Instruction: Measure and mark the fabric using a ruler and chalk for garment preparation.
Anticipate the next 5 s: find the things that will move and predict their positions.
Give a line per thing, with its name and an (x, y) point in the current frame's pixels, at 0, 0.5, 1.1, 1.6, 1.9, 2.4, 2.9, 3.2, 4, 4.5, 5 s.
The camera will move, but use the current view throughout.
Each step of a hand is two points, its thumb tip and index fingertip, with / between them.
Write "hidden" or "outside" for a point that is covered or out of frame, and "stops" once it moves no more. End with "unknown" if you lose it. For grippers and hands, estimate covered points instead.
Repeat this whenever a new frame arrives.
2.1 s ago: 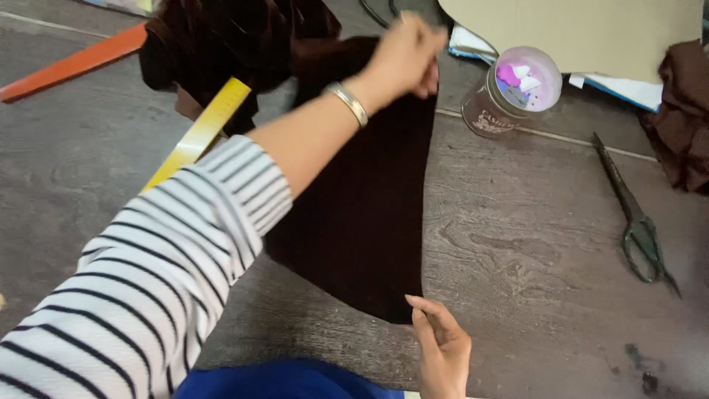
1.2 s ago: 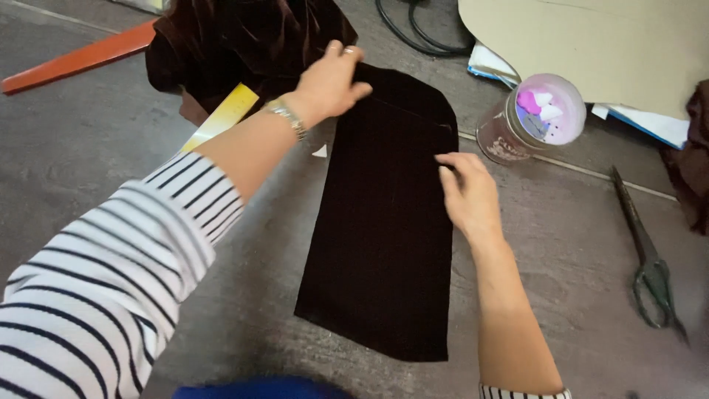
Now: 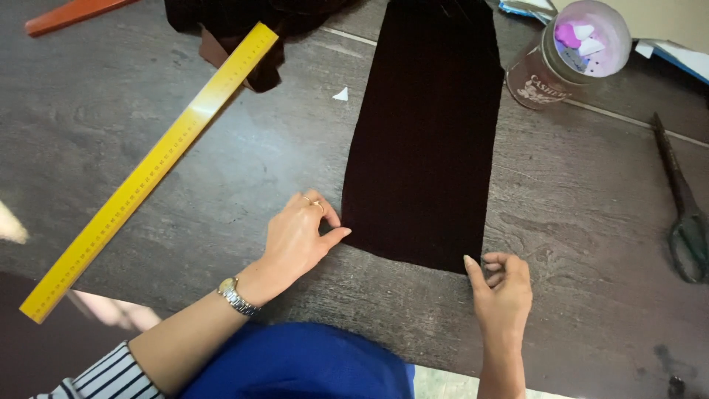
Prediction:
left hand: (347, 232)/(332, 234) (345, 229)/(335, 226) (375, 267)/(373, 255) (378, 301)/(405, 252) (378, 304)/(407, 260) (395, 258)/(386, 253) (382, 305)/(409, 255) (373, 306)/(400, 255) (373, 304)/(401, 262) (342, 300)/(365, 265) (386, 256)/(397, 205)
right hand: (469, 260)/(485, 261) (469, 257)/(483, 260) (416, 273)/(412, 261) (404, 288)/(408, 255) (409, 293)/(419, 256) (415, 287)/(419, 257) (404, 292)/(410, 259) (426, 297)/(436, 263) (424, 297)/(431, 263) (446, 305)/(455, 272) (427, 245)/(450, 211)

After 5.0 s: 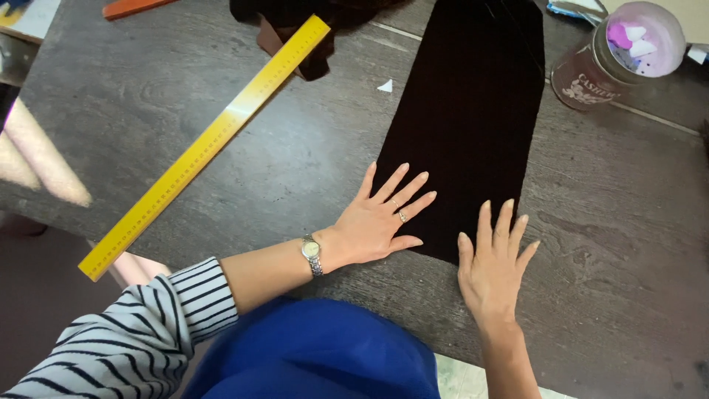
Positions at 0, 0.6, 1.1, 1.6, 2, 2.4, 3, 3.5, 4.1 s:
yellow ruler: (206, 143) (206, 143) (206, 143) (206, 143) (206, 143) (193, 157) (348, 219) (371, 221) (363, 222)
left hand: (422, 242)/(436, 193) (438, 236)/(456, 196) (423, 237)/(433, 184) (395, 225)/(396, 170) (260, 152)/(236, 124) (217, 157)/(199, 145) (365, 229)/(358, 215) (334, 227)/(340, 199) (327, 229)/(335, 201)
right hand: (463, 234)/(487, 203) (443, 221)/(462, 189) (457, 230)/(482, 199) (481, 239)/(507, 210) (537, 253)/(558, 231) (536, 244)/(547, 222) (526, 229)/(530, 216) (535, 265)/(552, 264) (522, 272)/(538, 272)

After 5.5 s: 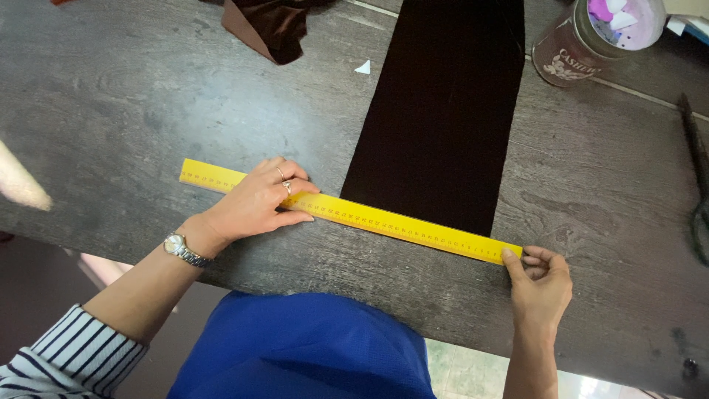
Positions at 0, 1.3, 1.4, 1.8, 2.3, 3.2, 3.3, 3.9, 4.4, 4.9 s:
yellow ruler: (348, 213) (308, 176) (278, 160) (167, 128) (186, 197) (277, 303) (277, 304) (303, 314) (320, 310) (320, 312)
white triangular tailor's chalk: (363, 69) (363, 69) (363, 69) (363, 69) (373, 65) (363, 63) (360, 65) (396, 77) (403, 105) (426, 117)
left hand: (311, 219)/(318, 191) (329, 189)/(329, 171) (328, 174)/(325, 162) (217, 107)/(210, 110) (233, 157)/(227, 159) (296, 251)/(287, 242) (300, 253)/(291, 240) (329, 246)/(311, 219) (326, 254)/(315, 230) (324, 255)/(315, 224)
right hand: (507, 250)/(525, 250) (518, 189)/(530, 190) (486, 143)/(499, 148) (367, 63)/(365, 49) (361, 50)/(364, 42) (370, 69)/(370, 58) (366, 71)/(365, 61) (392, 81)/(387, 72) (406, 107)/(397, 100) (430, 126)/(423, 119)

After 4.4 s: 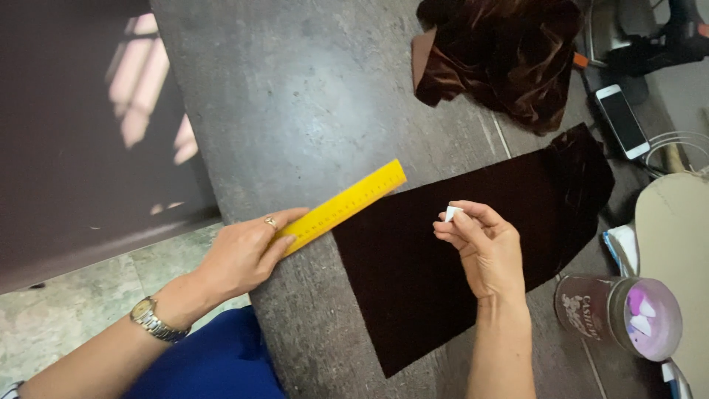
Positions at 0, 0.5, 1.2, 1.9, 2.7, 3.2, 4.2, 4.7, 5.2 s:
yellow ruler: (238, 266) (234, 267) (240, 265) (232, 265) (239, 264) (241, 262) (244, 262) (251, 258) (252, 258)
white triangular tailor's chalk: (452, 213) (463, 235) (480, 255) (468, 230) (456, 227) (452, 227) (445, 226) stops
left hand: (289, 237)/(302, 214) (286, 237)/(307, 210) (286, 236)/(307, 214) (302, 237)/(317, 212) (310, 236)/(324, 210) stops
right hand: (456, 215)/(453, 205) (461, 243)/(462, 233) (480, 259)/(484, 244) (471, 233)/(475, 225) (458, 227)/(463, 225) (452, 227)/(456, 224) (446, 227)/(450, 224) stops

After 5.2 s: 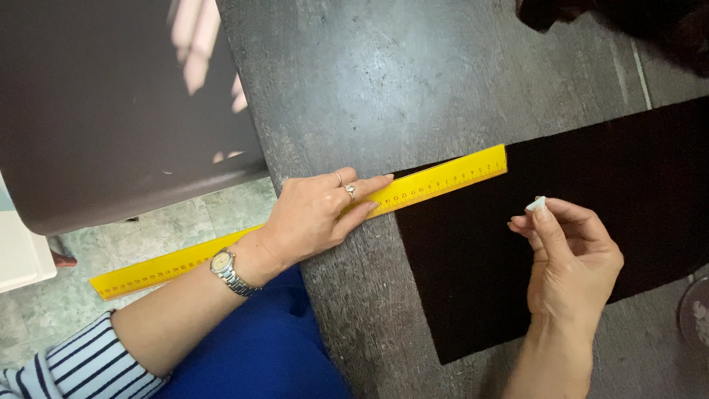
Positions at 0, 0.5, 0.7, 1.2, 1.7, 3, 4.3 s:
yellow ruler: (299, 223) (298, 223) (298, 223) (291, 226) (268, 240) (275, 232) (262, 243)
white triangular tailor's chalk: (536, 204) (537, 202) (536, 201) (529, 181) (514, 168) (514, 167) (504, 170)
right hand: (539, 205)/(545, 204) (538, 202)/(544, 199) (537, 201)/(542, 198) (531, 182)/(538, 180) (521, 174)/(521, 165) (524, 173)/(522, 163) (515, 176)/(509, 170)

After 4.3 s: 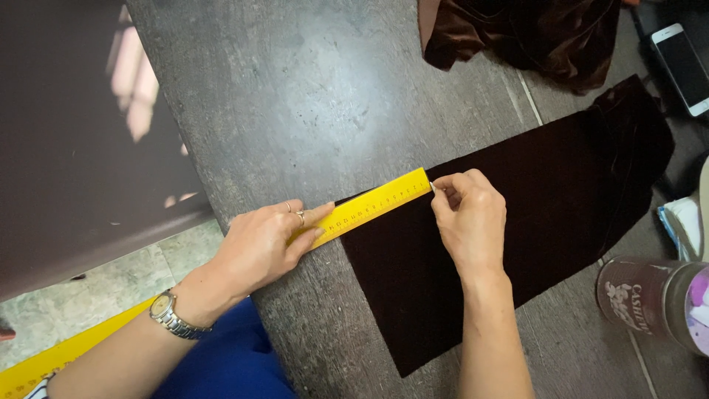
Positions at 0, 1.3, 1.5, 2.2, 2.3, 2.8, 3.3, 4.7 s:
yellow ruler: (216, 283) (290, 357) (298, 391) (310, 398) outside (310, 398) outside (334, 327)
white triangular tailor's chalk: (432, 187) (524, 313) (527, 321) (526, 328) (525, 328) (512, 326) (494, 316) (527, 379)
left hand: (314, 231)/(328, 209) (358, 331)/(376, 300) (368, 354)/(385, 325) (373, 361)/(388, 332) (374, 360)/(389, 331) (374, 359)/(389, 330) (377, 366)/(392, 337) (339, 291)/(330, 318)
right hand: (442, 192)/(436, 188) (527, 315)/(529, 313) (530, 325)/(532, 320) (530, 330)/(532, 326) (528, 329)/(532, 326) (513, 327)/(518, 323) (503, 322)/(500, 314) (531, 390)/(528, 369)

